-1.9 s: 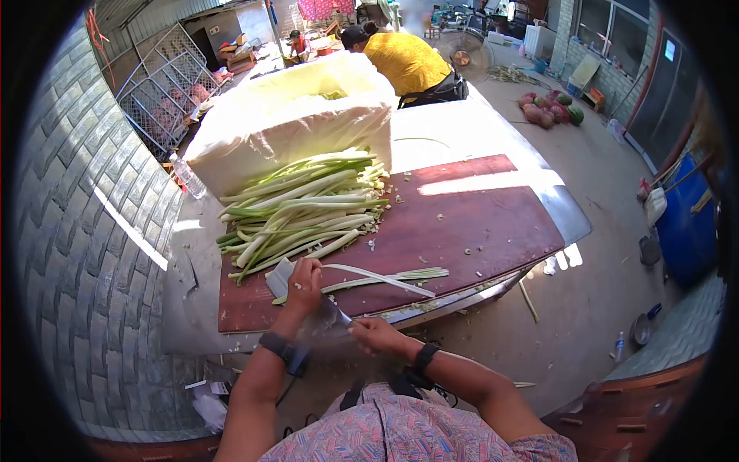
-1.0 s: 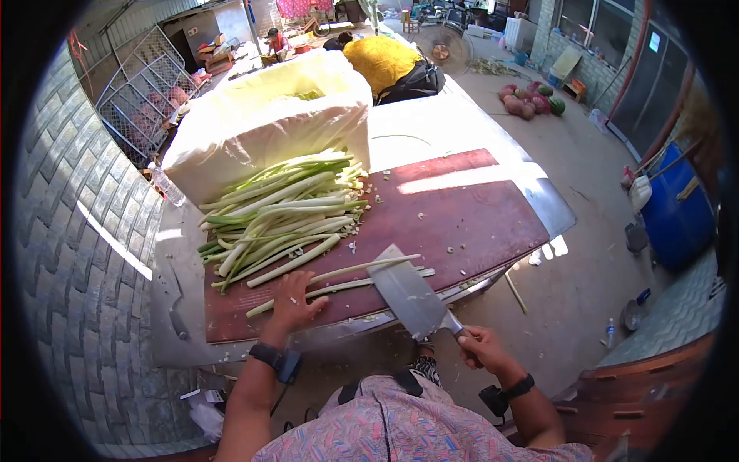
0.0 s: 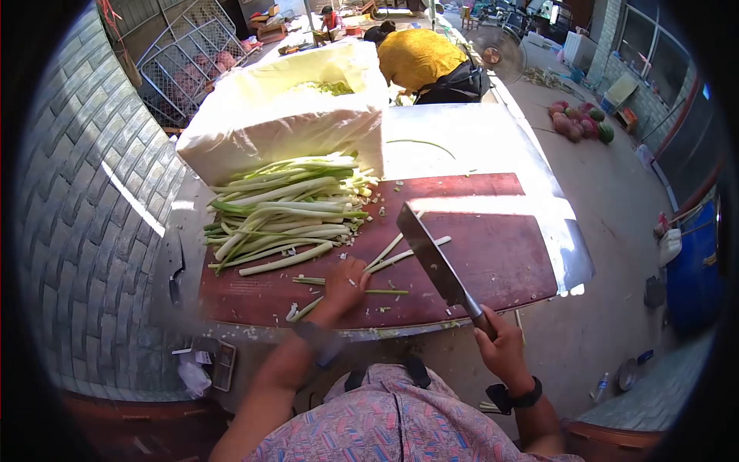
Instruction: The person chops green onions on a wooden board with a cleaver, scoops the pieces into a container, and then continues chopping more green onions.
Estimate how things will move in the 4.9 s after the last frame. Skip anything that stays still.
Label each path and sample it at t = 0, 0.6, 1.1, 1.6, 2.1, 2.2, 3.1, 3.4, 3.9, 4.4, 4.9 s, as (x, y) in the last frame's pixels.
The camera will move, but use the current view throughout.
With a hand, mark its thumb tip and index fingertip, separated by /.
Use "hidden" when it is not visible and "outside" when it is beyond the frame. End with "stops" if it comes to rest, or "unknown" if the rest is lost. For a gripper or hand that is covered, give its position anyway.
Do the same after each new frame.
steel cleaver: (436, 263) (391, 278) (400, 277) (494, 252) (478, 240) (469, 243) (471, 249) (460, 246) (409, 272) (392, 272) (379, 262)
small bunch of green onion stalks: (369, 268) (367, 265) (394, 258) (420, 239) (426, 251) (425, 252) (414, 255) (409, 258) (400, 259) (388, 254) (390, 257)
left hand: (368, 276)/(362, 271) (363, 277)/(364, 274) (354, 269)/(351, 268) (425, 223)/(415, 213) (417, 260)/(421, 241) (414, 261)/(417, 242) (395, 274)/(390, 244) (383, 274)/(384, 258) (382, 276)/(378, 264) (373, 278)/(377, 272) (370, 289)/(374, 281)
right hand: (477, 331)/(483, 306) (442, 334)/(434, 305) (450, 331)/(446, 305) (515, 317)/(522, 295) (505, 295)/(510, 273) (499, 295)/(503, 272) (502, 305)/(507, 282) (498, 311)/(503, 285) (460, 333)/(461, 304) (439, 336)/(434, 306) (415, 320)/(414, 292)

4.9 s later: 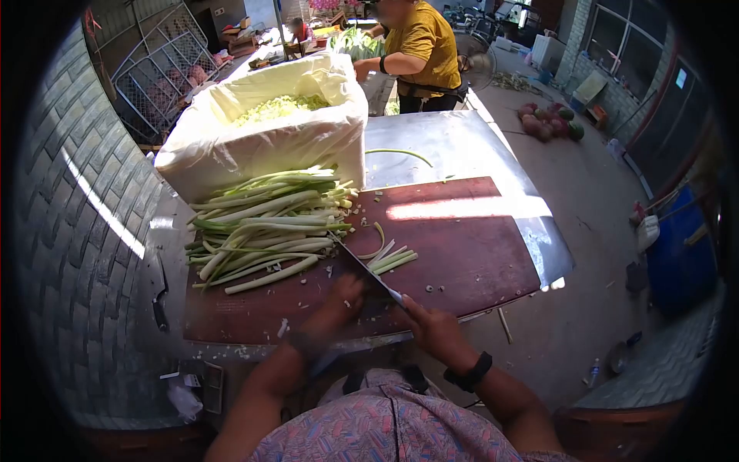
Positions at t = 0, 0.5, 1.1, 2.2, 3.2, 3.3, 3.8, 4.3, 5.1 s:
steel cleaver: (367, 270) (437, 263) (511, 258) (532, 240) (518, 238) (516, 241) (514, 255) (441, 279) (426, 283)
small bunch of green onion stalks: (381, 263) (388, 255) (423, 257) (356, 249) (356, 249) (356, 249) (379, 259) (368, 267) (371, 285)
red-brown wooden cutting board: (363, 260) (363, 260) (363, 260) (350, 275) (352, 268) (351, 268) (345, 266) stops
left hand: (359, 298)/(362, 290) (356, 241)/(352, 238) (406, 267)/(406, 254) (197, 295)/(185, 291) (177, 301)/(169, 292) (193, 287)/(186, 275) (346, 266)/(346, 250) (360, 284)/(352, 257) (387, 298)/(385, 278)
right hand: (408, 323)/(404, 296) (467, 338)/(474, 312) (514, 322)/(527, 301) (533, 276)/(536, 278) (513, 288)/(517, 288) (512, 291)/(514, 290) (510, 301)/(508, 302) (462, 330)/(467, 318) (445, 332)/(440, 328)

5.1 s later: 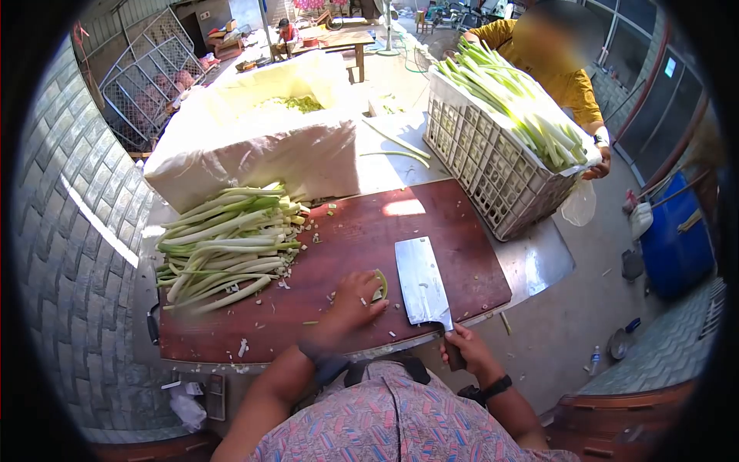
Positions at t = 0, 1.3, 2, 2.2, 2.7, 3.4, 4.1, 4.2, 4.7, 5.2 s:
steel cleaver: (424, 285) (422, 275) (422, 275) (422, 275) (422, 275) (422, 275) (402, 270) (408, 271) (442, 300) (447, 305)
small bunch of green onion stalks: (367, 291) (386, 289) (400, 288) (408, 297) (387, 294) (352, 294) (340, 287) (337, 289) (346, 294) (341, 295)
plastic crate of green onions: (506, 144) (506, 144) (532, 151) (531, 155) (532, 165) (518, 167) stops
left hand: (384, 303)/(381, 283) (384, 307)/(384, 296) (395, 309)/(389, 289) (400, 312)/(390, 288) (395, 305)/(385, 286) (396, 302)/(389, 282) (384, 306)/(383, 282) (381, 307)/(383, 283) (394, 287)/(396, 274) (349, 265)/(348, 263)
right hand: (446, 335)/(440, 330) (549, 249)/(557, 229) (570, 179)/(563, 173) (566, 179)/(562, 177) (585, 206)/(582, 203) (565, 285)/(564, 271) (421, 329)/(422, 330) (425, 333)/(425, 331) (451, 370)/(455, 372) (449, 370)/(451, 371)

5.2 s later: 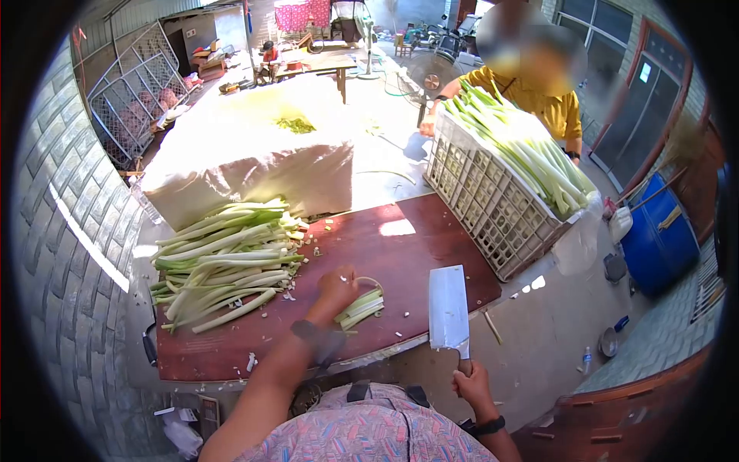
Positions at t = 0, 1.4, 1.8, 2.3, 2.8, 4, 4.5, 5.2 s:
steel cleaver: (449, 312) (438, 307) (437, 310) (432, 314) (401, 318) (411, 294) (402, 293) (397, 284)
small bunch of green onion stalks: (360, 306) (363, 308) (363, 308) (364, 308) (360, 309) (375, 302) stops
left hand: (353, 280)/(352, 277) (364, 295)/(370, 291) (367, 293)/(368, 289) (358, 285)/(365, 281) (348, 292)/(349, 292) (376, 312)/(374, 308) (381, 310)/(382, 304) (382, 310)/(382, 307)
right hand: (455, 372)/(456, 373) (441, 369)/(445, 366) (441, 369)/(444, 368) (446, 380)/(451, 376) (433, 383)/(440, 373) (446, 355)/(453, 348) (447, 363)/(446, 333) (430, 345)/(429, 318)

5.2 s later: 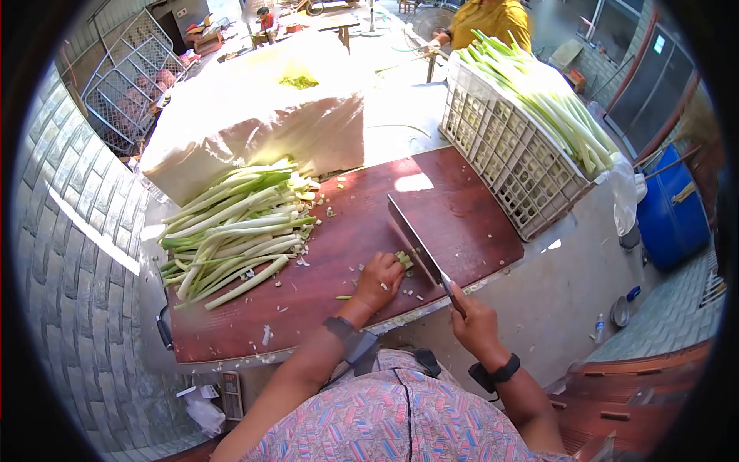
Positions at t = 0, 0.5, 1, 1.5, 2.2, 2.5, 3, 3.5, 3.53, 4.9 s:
steel cleaver: (418, 246) (402, 258) (420, 255) (410, 272) (408, 253) (401, 267) (398, 255) (452, 240) (450, 242) (466, 221)
small bunch of green onion stalks: (400, 263) (396, 260) (398, 262) (396, 266) (393, 261) (390, 259) (393, 260) (430, 253) (430, 254) (437, 246)
left hand: (402, 274)/(402, 270) (400, 272)/(399, 268) (400, 272)/(398, 270) (399, 272)/(399, 268) (395, 274)/(396, 271) (394, 274)/(397, 267) (394, 274)/(395, 271) (431, 261)/(429, 260) (431, 261)/(429, 261) (439, 255)/(438, 250)
right hand: (453, 310)/(452, 283) (448, 318)/(437, 294) (460, 322)/(454, 297) (458, 337)/(450, 311) (455, 317)/(451, 291) (456, 331)/(444, 305) (450, 307)/(439, 284) (498, 302)/(494, 277) (498, 304)/(493, 279) (515, 267)/(508, 243)

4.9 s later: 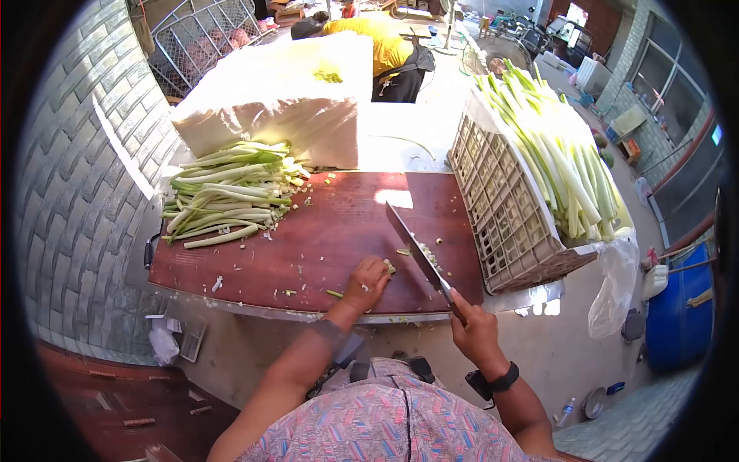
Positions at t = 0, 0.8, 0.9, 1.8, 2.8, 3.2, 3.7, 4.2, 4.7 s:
steel cleaver: (417, 251) (395, 242) (399, 244) (388, 248) (379, 247) (388, 262) (363, 250) (382, 263) (370, 248)
right hand: (454, 317)/(453, 289) (427, 304)/(427, 276) (434, 307)/(434, 280) (424, 309)/(421, 283) (417, 308)/(415, 282) (431, 328)/(426, 302) (410, 310)/(399, 285) (428, 330)/(422, 304) (412, 307)/(407, 280)

